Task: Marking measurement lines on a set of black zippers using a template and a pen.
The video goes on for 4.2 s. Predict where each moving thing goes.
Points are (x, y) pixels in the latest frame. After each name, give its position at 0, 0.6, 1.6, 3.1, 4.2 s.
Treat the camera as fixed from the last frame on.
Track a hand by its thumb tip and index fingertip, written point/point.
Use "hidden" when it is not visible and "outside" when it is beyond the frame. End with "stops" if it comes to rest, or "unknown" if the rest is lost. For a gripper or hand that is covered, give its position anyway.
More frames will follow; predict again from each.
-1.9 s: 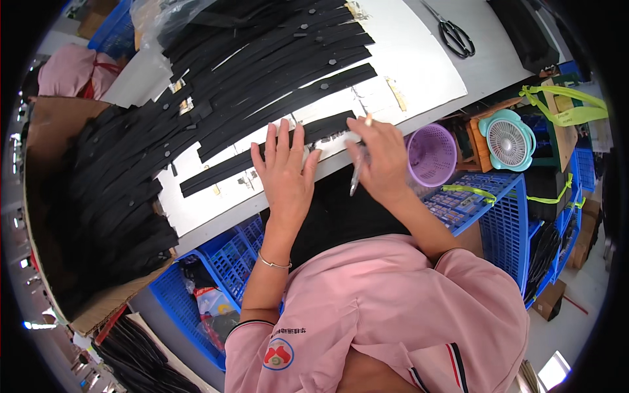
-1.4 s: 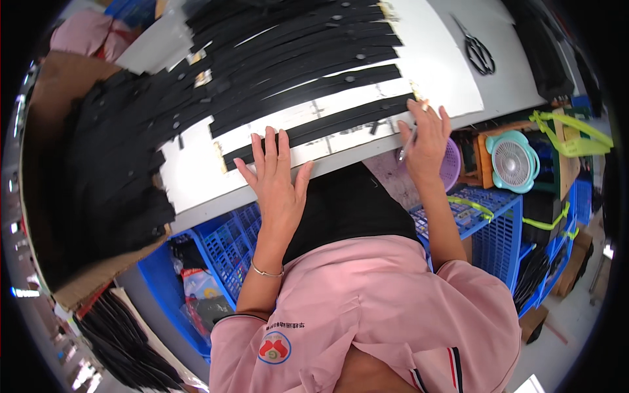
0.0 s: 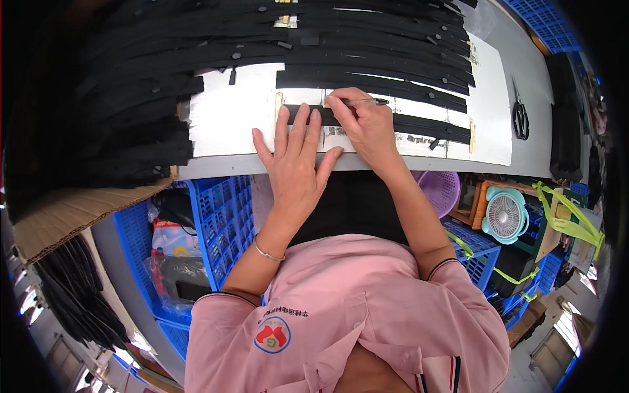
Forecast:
clear ballpoint pen: (362, 101) (351, 108) (427, 115) (468, 121) (474, 134)
black zipper: (394, 121) (396, 120) (431, 124) (489, 140) (478, 128)
right hand: (331, 102)/(330, 101) (329, 116)/(329, 119) (403, 105)/(398, 109) (451, 113)/(444, 115) (454, 127)/(447, 132)

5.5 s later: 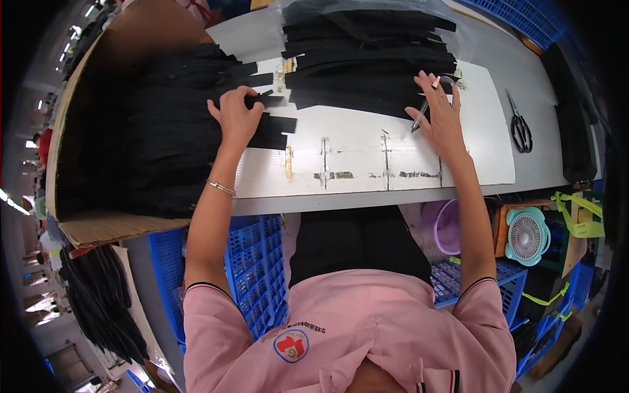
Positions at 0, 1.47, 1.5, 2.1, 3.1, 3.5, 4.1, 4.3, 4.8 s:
clear ballpoint pen: (424, 108) (450, 194) (448, 193) (397, 153) (354, 148) (350, 151) (420, 138) (415, 139) (411, 142)
black zipper: (201, 106) (384, 154) (383, 153) (378, 159) stops
left hand: (261, 101)/(253, 96) (339, 185)/(322, 156) (336, 185)/(318, 156) (338, 192)/(316, 162) (342, 193)/(318, 163) (341, 192)/(319, 163) (336, 194)/(315, 164) (352, 195)/(330, 158) (380, 197)/(371, 163)
right hand: (408, 110)/(417, 82) (449, 173)/(459, 157) (450, 173)/(460, 158) (371, 148)/(362, 147) (330, 148)/(333, 147) (326, 159)/(328, 160) (393, 134)/(391, 140) (391, 135)/(390, 141) (389, 140)/(388, 147)

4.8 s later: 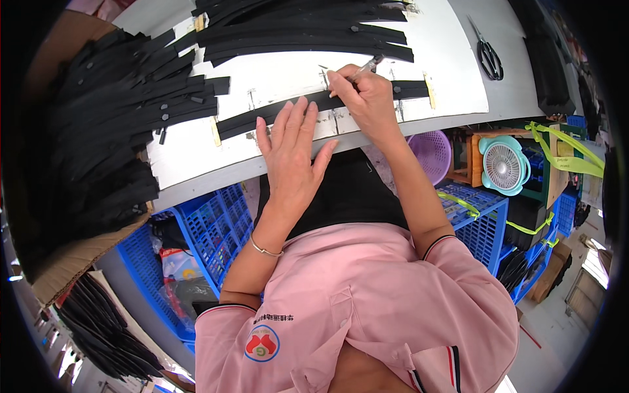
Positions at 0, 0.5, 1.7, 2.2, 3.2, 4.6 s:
clear ballpoint pen: (358, 75) (339, 77) (429, 73) (414, 75) (418, 84) (392, 38)
black zipper: (324, 101) (323, 100) (326, 100) (325, 101) (320, 102) (308, 42)
left hand: (332, 144)/(313, 107) (329, 143)/(311, 109) (385, 105)/(382, 88) (383, 103)/(383, 88) (386, 100)/(382, 88) (198, 77)/(195, 69)
right hand: (330, 77)/(330, 85) (326, 87)/(330, 95) (399, 71)/(397, 78) (391, 74)/(391, 80) (395, 85)/(393, 88) (365, 36)/(384, 21)

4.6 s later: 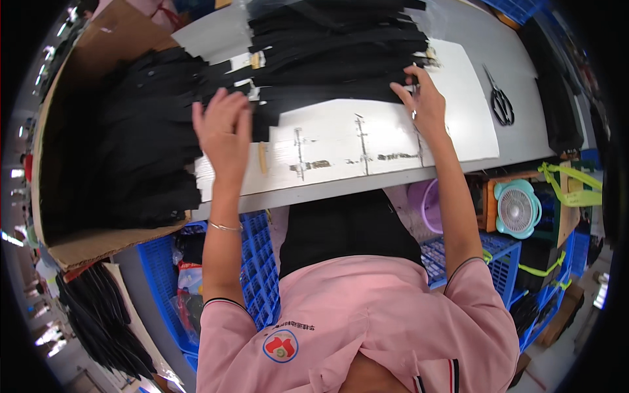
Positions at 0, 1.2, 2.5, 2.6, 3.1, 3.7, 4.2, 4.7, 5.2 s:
clear ballpoint pen: (415, 90) (434, 174) (331, 137) (330, 139) (327, 146) (402, 128) (389, 130) (383, 135) (455, 122)
left hand: (250, 110)/(248, 102) (343, 177)/(330, 142) (319, 183)/(290, 153) (319, 183)/(291, 153) (318, 183)/(292, 152) (321, 184)/(290, 149) (368, 188)/(354, 151) (365, 185)/(352, 150) (359, 187)/(348, 150)
right hand: (393, 88)/(409, 75) (418, 162)/(433, 143) (304, 144)/(306, 143) (303, 144)/(305, 141) (304, 153)/(306, 153) (374, 126)/(372, 130) (365, 130)/(367, 138) (363, 138)/(364, 141) (429, 121)/(423, 123)

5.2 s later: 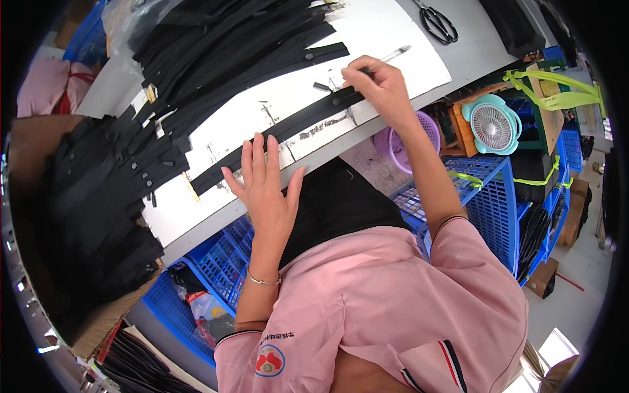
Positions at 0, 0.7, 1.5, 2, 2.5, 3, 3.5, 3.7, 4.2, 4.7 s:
clear ballpoint pen: (379, 61) (373, 73) (354, 82) (360, 84) (384, 73) (414, 79) (406, 76) (403, 77) (372, 84) (358, 133)
black zipper: (279, 132) (278, 134) (276, 135) (274, 137) (271, 138) (264, 86) (260, 72) stops
black zipper: hidden hidden hidden hidden hidden hidden hidden hidden (146, 175) (259, 140)
left hand: (300, 171)/(271, 140) (334, 118)/(328, 98) (332, 112)/(329, 102) unknown
right hand: (347, 72)/(342, 77) (340, 81)/(340, 84) (335, 85)/(338, 87) (337, 90)/(340, 96) (353, 79)/(352, 87) (391, 61)/(381, 51) (377, 58)/(365, 53) (371, 59)/(361, 55) (349, 64)/(350, 57) (342, 121)/(345, 103)

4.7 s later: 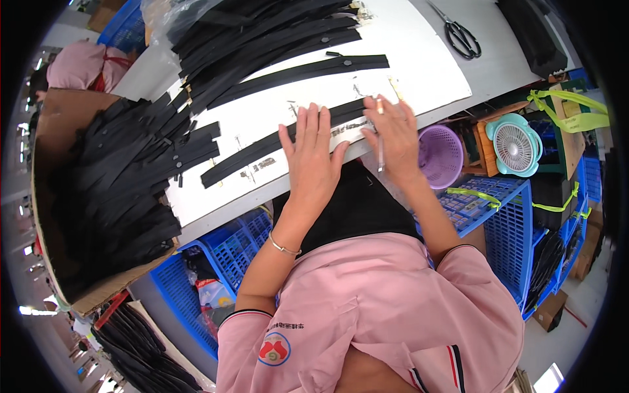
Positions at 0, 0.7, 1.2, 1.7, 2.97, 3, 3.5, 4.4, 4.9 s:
clear ballpoint pen: (380, 140) (408, 132) (278, 120) (273, 126) (336, 98) (335, 99) (329, 104) (392, 139) (390, 143)
black zipper: (287, 136) (295, 130) (300, 128) (297, 129) (303, 127) (303, 127) (301, 128) (304, 127) (308, 124)
left hand: (343, 144)/(323, 112) (278, 180)/(239, 160) (281, 177)/(245, 157) (282, 178)/(246, 156) (279, 182)/(243, 160) (278, 182)/(243, 160) (305, 140)/(297, 129) (303, 136)/(298, 133) (298, 137)/(294, 131)
right hand: (367, 126)/(370, 110) (383, 106)/(381, 91) (253, 134)/(256, 132) (251, 141)/(255, 137) (305, 106)/(312, 111) (305, 107)/(311, 111) (302, 110)/(310, 110) (363, 114)/(365, 101) (377, 118)/(380, 103)

